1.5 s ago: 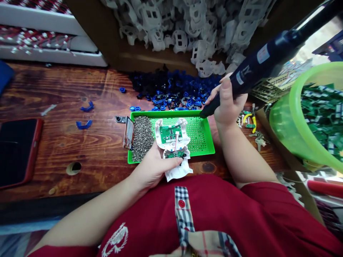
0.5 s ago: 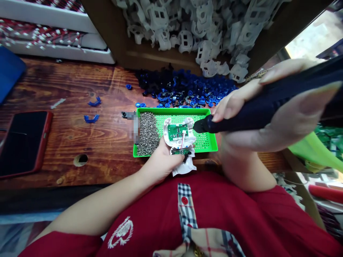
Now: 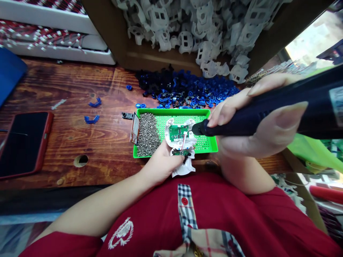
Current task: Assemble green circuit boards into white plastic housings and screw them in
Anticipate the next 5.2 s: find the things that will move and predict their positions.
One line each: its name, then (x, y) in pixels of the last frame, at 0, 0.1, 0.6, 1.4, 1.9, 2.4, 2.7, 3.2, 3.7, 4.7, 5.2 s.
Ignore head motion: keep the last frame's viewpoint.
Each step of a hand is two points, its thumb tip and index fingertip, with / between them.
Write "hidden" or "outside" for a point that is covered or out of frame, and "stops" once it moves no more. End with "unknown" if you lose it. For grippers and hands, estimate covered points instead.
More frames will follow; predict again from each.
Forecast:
dark blue electric screwdriver: (273, 111) (273, 112) (278, 118) (270, 82) (259, 81) (266, 138) (258, 138) (249, 141) hidden (271, 94) (268, 99)
white housing with fitted circuit boards: (181, 145) (181, 145) (181, 146) (180, 141) (180, 139) (178, 138) (178, 137) (179, 138) (177, 138) (176, 134) (176, 134)
left hand: (190, 157)/(188, 140) (189, 157)/(188, 142) (189, 158)/(188, 143) (191, 154)/(185, 138) (191, 150)/(185, 135) (190, 148)/(184, 131) (191, 148)/(184, 130) (191, 149)/(184, 130) (190, 149)/(184, 130) (190, 148)/(185, 133) (190, 148)/(186, 134)

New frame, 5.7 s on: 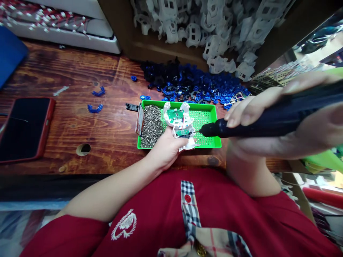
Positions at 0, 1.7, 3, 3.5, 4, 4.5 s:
dark blue electric screwdriver: (276, 119) (285, 127) hidden hidden (261, 142) (275, 136)

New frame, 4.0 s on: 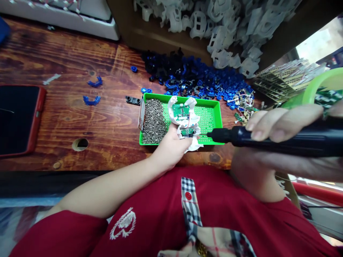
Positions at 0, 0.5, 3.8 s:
dark blue electric screwdriver: (287, 140) (290, 133) (291, 121)
right hand: (271, 161)/(296, 125) (272, 133)/(262, 123) (335, 113)/(308, 106)

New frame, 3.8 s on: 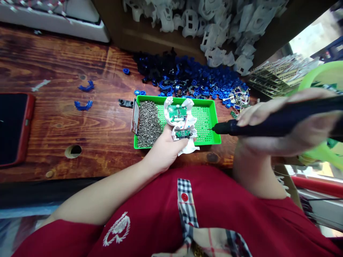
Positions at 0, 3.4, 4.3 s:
dark blue electric screwdriver: (284, 120) hidden (275, 128)
white housing with fitted circuit boards: (181, 125) (192, 139) (192, 139)
left hand: (193, 139)/(185, 120) (198, 156)/(194, 133) (198, 156)/(193, 133)

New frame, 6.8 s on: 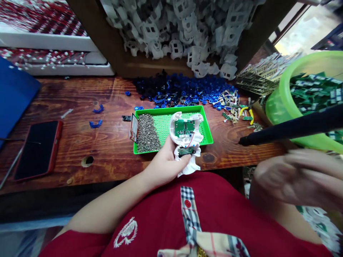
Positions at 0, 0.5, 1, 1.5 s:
white housing with fitted circuit boards: (186, 141) (180, 143) (184, 143) (185, 143)
left hand: (194, 155)/(187, 134) (186, 158)/(183, 132) (188, 161)/(191, 146) (188, 157)/(189, 144)

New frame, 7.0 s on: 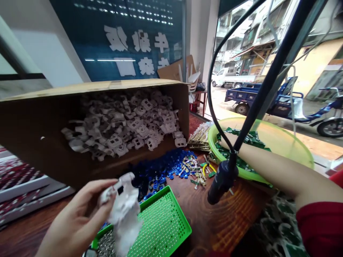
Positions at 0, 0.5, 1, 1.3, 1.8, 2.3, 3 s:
white plastic housing: (123, 212) outside outside outside outside outside outside
left hand: (116, 197)/(115, 183) (139, 232)/(141, 217) (145, 247)/(155, 240) outside/(135, 256) outside outside/(137, 252) outside/(138, 245)

